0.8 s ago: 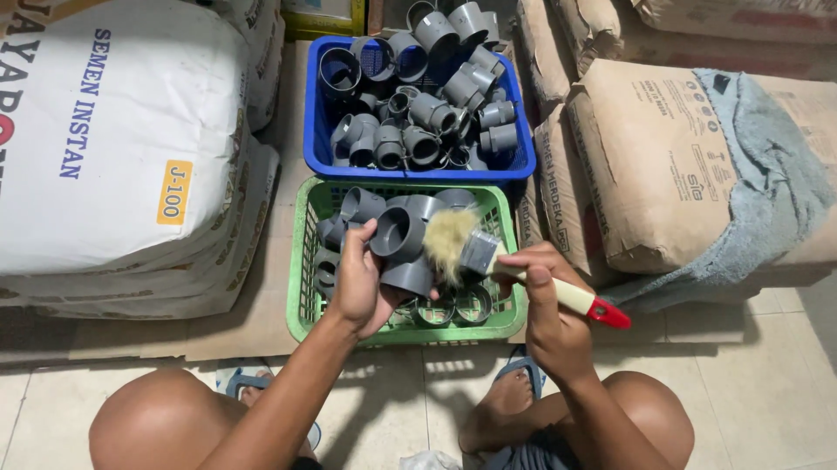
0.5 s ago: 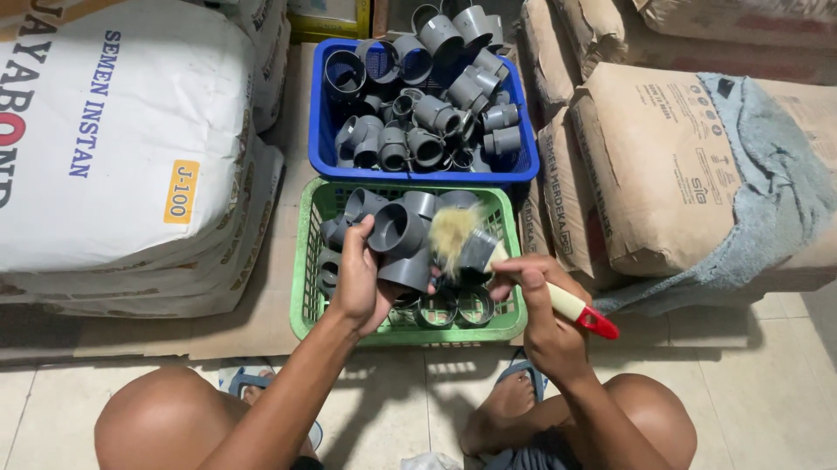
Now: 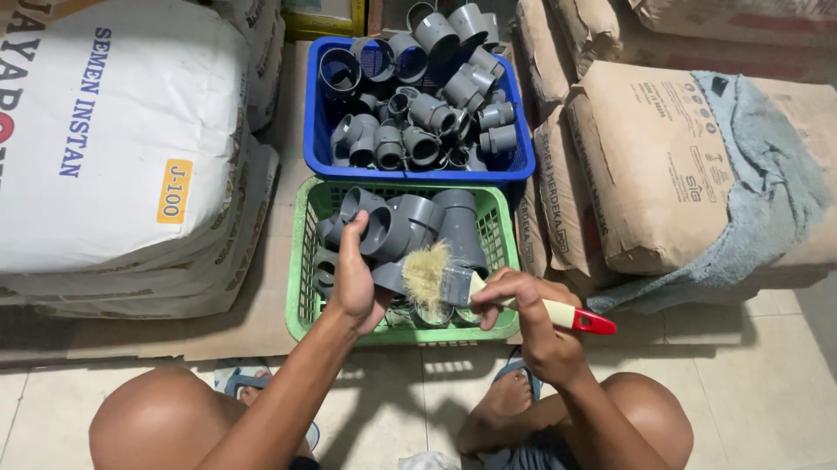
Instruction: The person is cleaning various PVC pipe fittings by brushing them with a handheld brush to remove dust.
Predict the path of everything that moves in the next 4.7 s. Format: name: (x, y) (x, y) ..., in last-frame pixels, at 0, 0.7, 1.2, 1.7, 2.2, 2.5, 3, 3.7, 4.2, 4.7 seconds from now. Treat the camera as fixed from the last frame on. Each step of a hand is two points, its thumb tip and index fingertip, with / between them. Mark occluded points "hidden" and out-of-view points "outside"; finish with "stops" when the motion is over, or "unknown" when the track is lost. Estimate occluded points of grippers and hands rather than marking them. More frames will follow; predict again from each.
paintbrush with cream and red handle: (487, 294) (476, 271) (468, 279) (477, 284) (481, 266) (497, 255) (460, 297) (489, 294) (499, 264) (484, 275)
left hand: (362, 217)/(401, 216) (359, 212)/(402, 219) (363, 211)/(407, 218) (359, 212)/(381, 216) (364, 211)/(411, 227) (365, 214)/(401, 225) (351, 211)/(364, 203) (362, 209)/(400, 213) (396, 224)/(396, 204) (404, 232)/(382, 197)
right hand: (527, 281)/(476, 290) (504, 284)/(468, 279) (496, 295)/(462, 287) (507, 294)/(468, 292) (505, 283)/(469, 276) (515, 276)/(479, 270) (491, 303)/(449, 301) (534, 288)/(484, 298) (536, 287)/(496, 277) (511, 295)/(467, 293)

